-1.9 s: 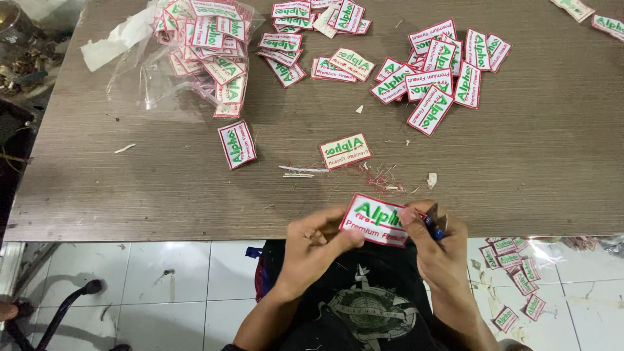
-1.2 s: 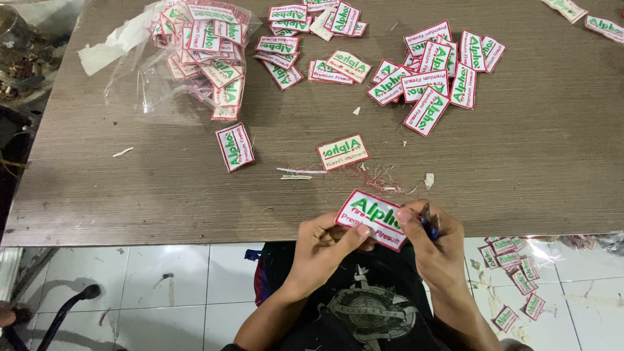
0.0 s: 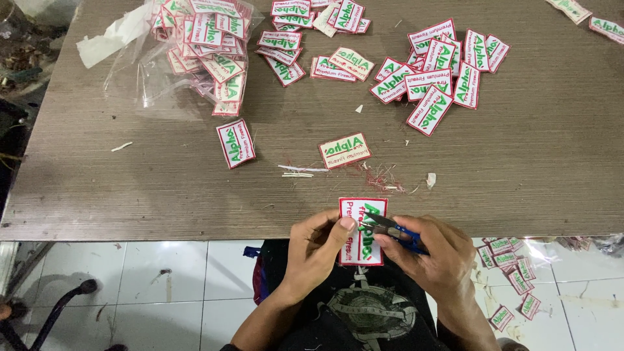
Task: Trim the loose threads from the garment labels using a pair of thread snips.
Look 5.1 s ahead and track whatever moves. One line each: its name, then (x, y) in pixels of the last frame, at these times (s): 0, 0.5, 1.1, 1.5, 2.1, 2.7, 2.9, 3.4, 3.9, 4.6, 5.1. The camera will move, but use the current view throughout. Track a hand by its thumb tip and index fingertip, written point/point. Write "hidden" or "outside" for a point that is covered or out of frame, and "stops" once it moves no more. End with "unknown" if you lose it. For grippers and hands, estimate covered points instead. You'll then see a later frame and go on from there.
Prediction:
blue thread snips: (395, 231) (397, 238) (391, 232) (406, 227) (442, 172) (460, 157) (440, 161) (394, 124) (380, 151) (416, 123) (421, 120)
red-bordered Alpha garment label: (363, 231) (361, 236) (361, 235) (365, 222) (413, 161) (446, 133) (451, 138) stops
red-bordered Alpha garment label with cream back: (345, 150) (345, 150) (345, 150) (345, 150) (345, 150) (356, 149) (355, 147) (356, 127) (344, 132) (355, 146) (359, 158)
left hand: (351, 220)/(355, 233) (355, 232)/(340, 253) (343, 226)/(337, 249) (348, 218)/(340, 244) (379, 268)/(377, 231) (349, 159)/(342, 138) (346, 161)/(340, 134) (339, 107)/(335, 113) (360, 134)/(351, 137) (354, 147)/(349, 156) (354, 159)/(341, 171)
right hand: (378, 237)/(399, 221) (384, 246)/(401, 230) (382, 236)/(394, 227) (377, 230)/(383, 219) (419, 166)/(418, 170) (445, 149)/(436, 154) (424, 157)/(421, 177) (375, 128)/(382, 116) (369, 155)/(361, 145) (391, 121)/(399, 124) (401, 118)/(404, 125)

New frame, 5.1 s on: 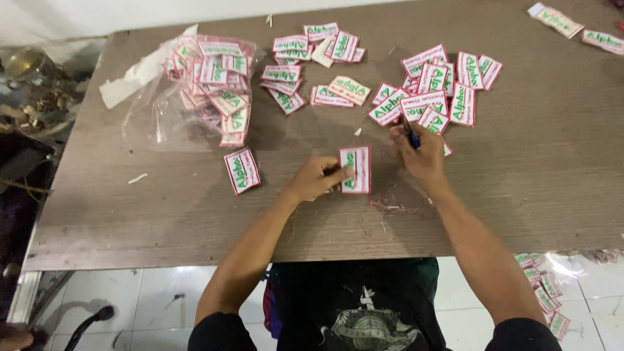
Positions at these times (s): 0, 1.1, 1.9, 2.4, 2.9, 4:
blue thread snips: (410, 134) (391, 148) (378, 162) (378, 164) (378, 167) (367, 162)
red-bordered Alpha garment label with cream back: (355, 171) (337, 152) (343, 159) (344, 164) (346, 168) (353, 171)
left hand: (350, 172)/(340, 183) (341, 159)/(339, 165) (336, 152)/(332, 135) (328, 148)/(329, 143) (297, 135)/(313, 155) (341, 160)/(343, 153)
right hand: (392, 133)/(395, 139) (373, 144)/(377, 163) (361, 162)/(365, 164) (361, 166)/(364, 170) (362, 168)/(367, 173) (360, 163)/(368, 155)

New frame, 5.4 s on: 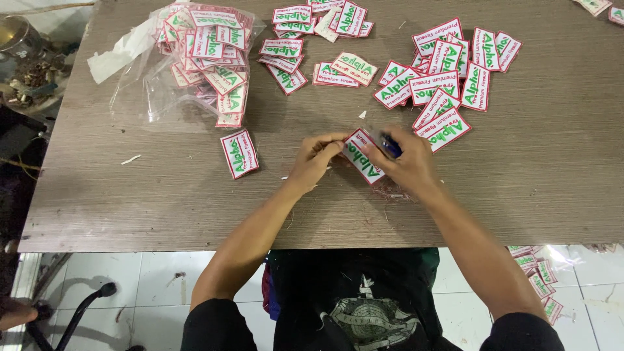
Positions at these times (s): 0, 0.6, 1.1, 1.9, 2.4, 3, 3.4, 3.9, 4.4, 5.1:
blue thread snips: (389, 144) (387, 136) (369, 146) (385, 135) (396, 130) (372, 133) (369, 139) (397, 137) (393, 144) (371, 139)
red-bordered Alpha garment label with cream back: (366, 156) (365, 150) (360, 143) (361, 146) (371, 132) (342, 110) (344, 109) (353, 116) (355, 119) (360, 141)
left hand: (349, 143)/(357, 138) (338, 131)/(340, 132) (334, 126)/(341, 136) (283, 113)/(317, 125) (358, 154)/(361, 154) (341, 134)/(343, 133) (340, 135)/(344, 132) (351, 139)/(352, 136) (332, 120)/(340, 126) (347, 134)/(345, 124)
right hand: (365, 145)/(378, 138) (372, 134)/(375, 142) (362, 148)/(377, 142) (369, 136)/(378, 148) (381, 125)/(383, 139) (371, 140)/(379, 119) (364, 142)/(371, 129) (374, 140)/(381, 129) (371, 137)/(375, 145) (360, 143)/(376, 135)

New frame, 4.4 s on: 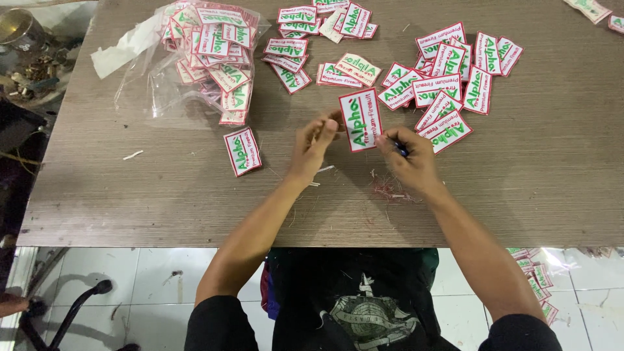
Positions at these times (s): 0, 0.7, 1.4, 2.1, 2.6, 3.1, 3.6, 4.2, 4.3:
blue thread snips: (398, 145) (377, 140) (376, 141) (377, 143) (379, 146) (373, 143) (380, 148) stops
red-bordered Alpha garment label with cream back: (361, 120) (365, 142) (365, 141) (365, 142) stops
left hand: (338, 120)/(346, 126) (352, 135)/(351, 125) stops
right hand: (377, 139)/(380, 146) (365, 144)/(382, 137) stops

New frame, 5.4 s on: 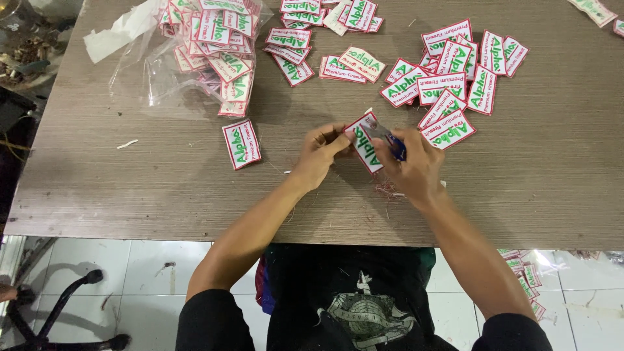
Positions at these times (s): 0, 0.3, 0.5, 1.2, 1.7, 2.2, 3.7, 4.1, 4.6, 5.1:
blue thread snips: (388, 139) (384, 140) (383, 139) (384, 143) (401, 136) (412, 134) (387, 144) (389, 143) (384, 143) (384, 147)
red-bordered Alpha garment label with cream back: (370, 142) (369, 142) (369, 139) (371, 141) (366, 148) (358, 131) (353, 130) stops
left hand: (361, 135)/(362, 127) (359, 132)/(360, 125) (359, 131)/(360, 124) (361, 135)/(361, 128) (355, 136)/(354, 128) (362, 140)/(360, 131) (357, 137)/(347, 114) (354, 138)/(346, 113) (358, 141)/(354, 127) (357, 141)/(349, 119)
right hand: (377, 138)/(394, 134) (372, 140)/(391, 137) (373, 142)/(392, 138) (372, 139)/(385, 142) (387, 133)/(397, 132) (404, 123)/(399, 118) (373, 143)/(388, 137) (375, 141)/(394, 135) (372, 145)/(389, 137) (370, 148)/(385, 142)

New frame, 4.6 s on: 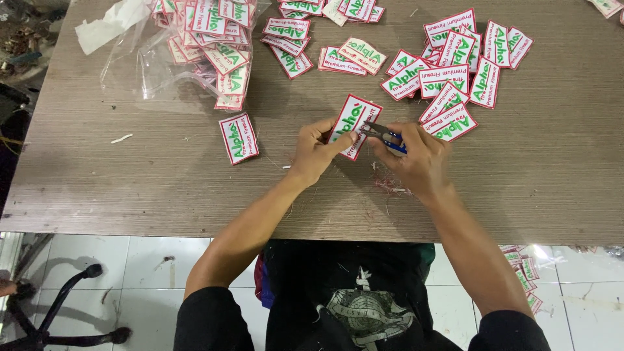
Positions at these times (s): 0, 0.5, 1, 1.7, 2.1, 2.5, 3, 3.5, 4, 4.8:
blue thread snips: (385, 137) (385, 141) (397, 139) (444, 116) (434, 120) (387, 129) (383, 134) (402, 132) (403, 132) (407, 138)
red-bordered Alpha garment label with cream back: (354, 127) (354, 126) (353, 128) (401, 109) (392, 119) (365, 122) (364, 122) (372, 133) (370, 131) (373, 145)
left hand: (358, 134)/(354, 120) (357, 134)/(349, 112) (357, 136)/(349, 113) (378, 167)/(379, 166) (344, 123)/(360, 129) (362, 132)/(362, 137) (362, 130)/(363, 134) (368, 149)/(365, 143) (358, 126)/(360, 114) (379, 151)/(364, 164)
right hand: (372, 138)/(390, 130) (370, 141)/(386, 135) (380, 135)/(391, 133) (427, 104)/(425, 118) (412, 112)/(414, 125) (380, 132)/(392, 116) (379, 136)/(387, 125) (384, 133)/(391, 139) (382, 125)/(388, 135) (386, 127)/(386, 133)

